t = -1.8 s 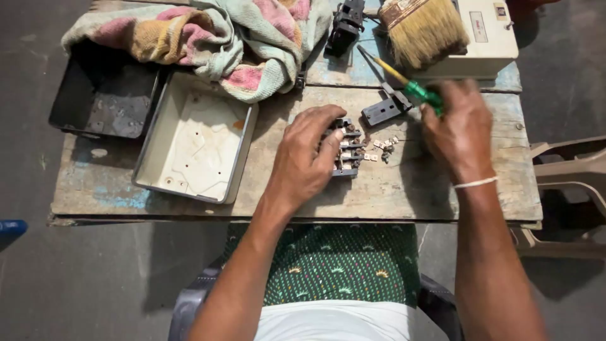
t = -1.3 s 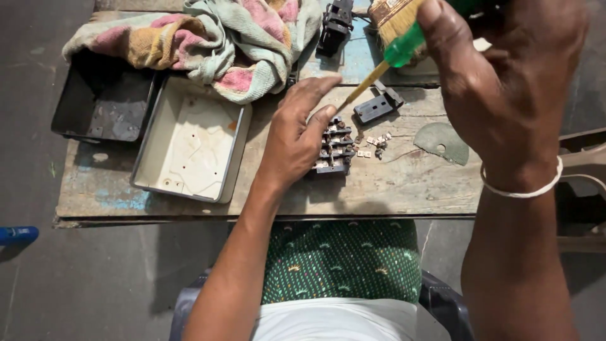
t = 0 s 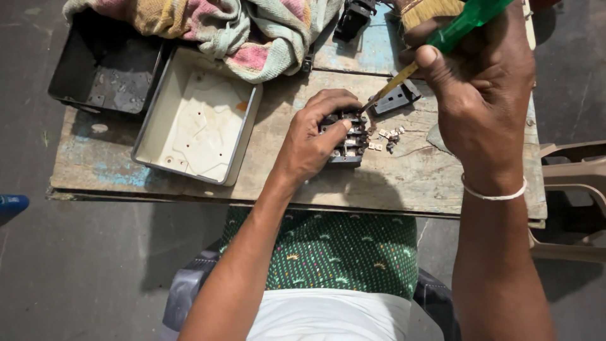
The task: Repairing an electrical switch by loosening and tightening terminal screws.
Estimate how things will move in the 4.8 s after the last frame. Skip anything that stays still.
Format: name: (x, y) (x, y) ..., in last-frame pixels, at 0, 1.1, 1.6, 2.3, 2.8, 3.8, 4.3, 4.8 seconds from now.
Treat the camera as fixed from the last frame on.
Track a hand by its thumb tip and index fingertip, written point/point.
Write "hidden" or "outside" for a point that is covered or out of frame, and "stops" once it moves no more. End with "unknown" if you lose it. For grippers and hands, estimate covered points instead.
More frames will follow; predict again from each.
green-handled screwdriver: (438, 43) (412, 55) (424, 54) (433, 49) (443, 44) (427, 55) (435, 68) (434, 50)
left hand: (346, 128)/(357, 108) (350, 130)/(360, 109) (345, 126)/(360, 111) (357, 106)/(374, 95) (349, 117)/(358, 94) (358, 175)/(351, 98) stops
right hand: (418, 53)/(441, 24) (376, 73)/(402, 28) (375, 78)/(390, 69) (380, 78)/(398, 81) (383, 76)/(398, 59) (376, 78)/(393, 75) (382, 77)/(394, 68) (377, 78)/(388, 68)

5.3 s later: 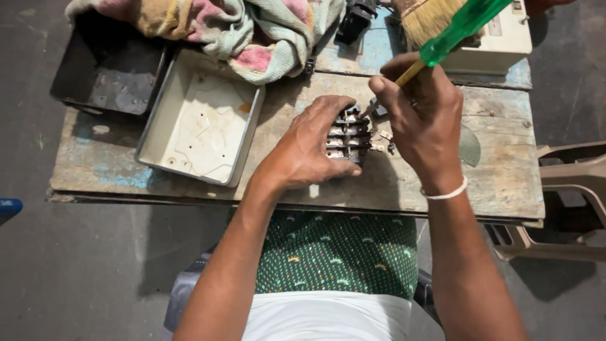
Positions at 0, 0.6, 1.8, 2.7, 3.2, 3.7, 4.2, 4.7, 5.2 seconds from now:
green-handled screwdriver: (431, 53) (440, 67) (470, 78) (452, 85) (440, 75) (439, 75) (429, 70) (439, 75) (435, 74)
right hand: (376, 82)/(388, 77) (381, 90)/(389, 81) (399, 99)/(413, 100) (380, 104)/(402, 93) (379, 103)/(392, 79) (379, 99)/(390, 89) (371, 94)/(395, 82) (383, 95)/(396, 74) (379, 100)/(385, 89)

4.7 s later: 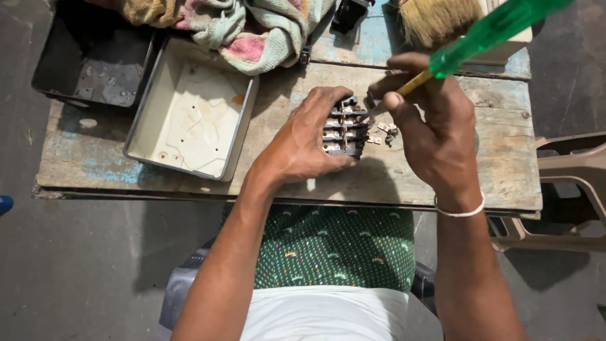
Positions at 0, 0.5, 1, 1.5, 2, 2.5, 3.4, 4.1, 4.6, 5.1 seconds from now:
green-handled screwdriver: (440, 65) (435, 65) (440, 65) (439, 74) (436, 67) (444, 60) (470, 88) (444, 90) (432, 78) (428, 65)
right hand: (381, 87)/(395, 65) (377, 92)/(384, 81) (380, 80)/(400, 77) (383, 82)/(394, 73) (378, 86)/(395, 80) (377, 86)/(394, 87) (402, 104)/(408, 100) (381, 105)/(391, 98) (373, 101)/(392, 94) (372, 97)/(396, 95)

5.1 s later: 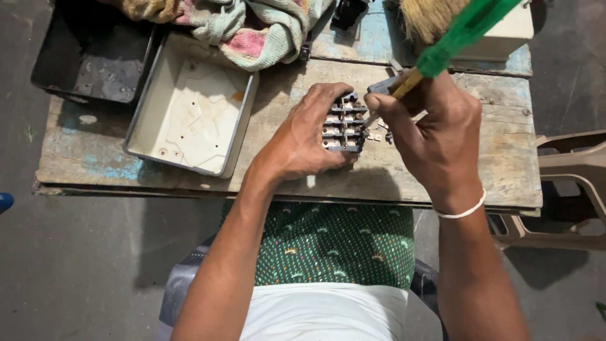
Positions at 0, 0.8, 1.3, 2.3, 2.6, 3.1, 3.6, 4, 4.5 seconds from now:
green-handled screwdriver: (430, 63) (432, 66) (431, 74) (430, 72) (437, 68) (443, 74) (503, 73) (489, 95) (479, 94)
right hand: (374, 94)/(398, 93) (376, 93)/(398, 80) (384, 103)/(393, 77) (378, 92)/(403, 76) (382, 89)/(401, 83) (379, 92)/(398, 81) (422, 96)/(436, 94) (416, 111)/(430, 108) (406, 110)/(425, 111)

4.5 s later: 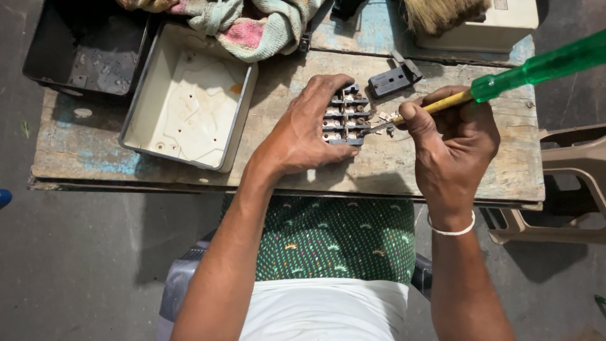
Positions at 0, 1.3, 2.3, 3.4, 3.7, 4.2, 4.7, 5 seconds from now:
green-handled screwdriver: (482, 89) (438, 89) (442, 91) (445, 88) (436, 90) (448, 97) (445, 69) (397, 95)
left hand: (351, 157)/(350, 80) (347, 154)/(350, 81) (351, 158)/(349, 81) (349, 159)/(347, 83) (350, 160)/(348, 82) (350, 159)/(348, 82) (340, 164)/(348, 81) (352, 148)/(321, 80)
right hand: (407, 105)/(427, 106) (382, 113)/(402, 85) (379, 105)/(405, 96) (380, 115)/(405, 113) (376, 113)/(393, 108) (377, 115)/(399, 103) (421, 108)/(430, 116) (412, 119)/(421, 116)

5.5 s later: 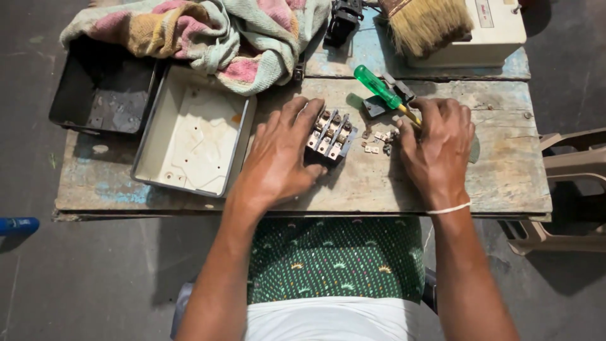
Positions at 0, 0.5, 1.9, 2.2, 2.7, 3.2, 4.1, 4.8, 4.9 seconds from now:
black switch terminal block: (330, 135) (325, 127) (343, 126) (350, 130) stops
small terminal screw: hidden hidden hidden hidden hidden hidden (398, 140) (396, 121) (397, 121)
left hand: (319, 176)/(315, 98) (335, 155)/(299, 110) (345, 167)/(320, 93) (342, 168)/(319, 93) (344, 170)/(320, 94) (342, 175)/(327, 98) (363, 180)/(350, 104) (392, 128)/(396, 111) (392, 127)/(397, 110)
right hand: (405, 123)/(418, 103) (337, 155)/(351, 114) (421, 127)/(421, 118) (399, 129)/(402, 119) (386, 139)/(389, 128) (408, 134)/(405, 123) (401, 146)/(401, 138) (400, 130)/(395, 118) (400, 131)/(394, 119)

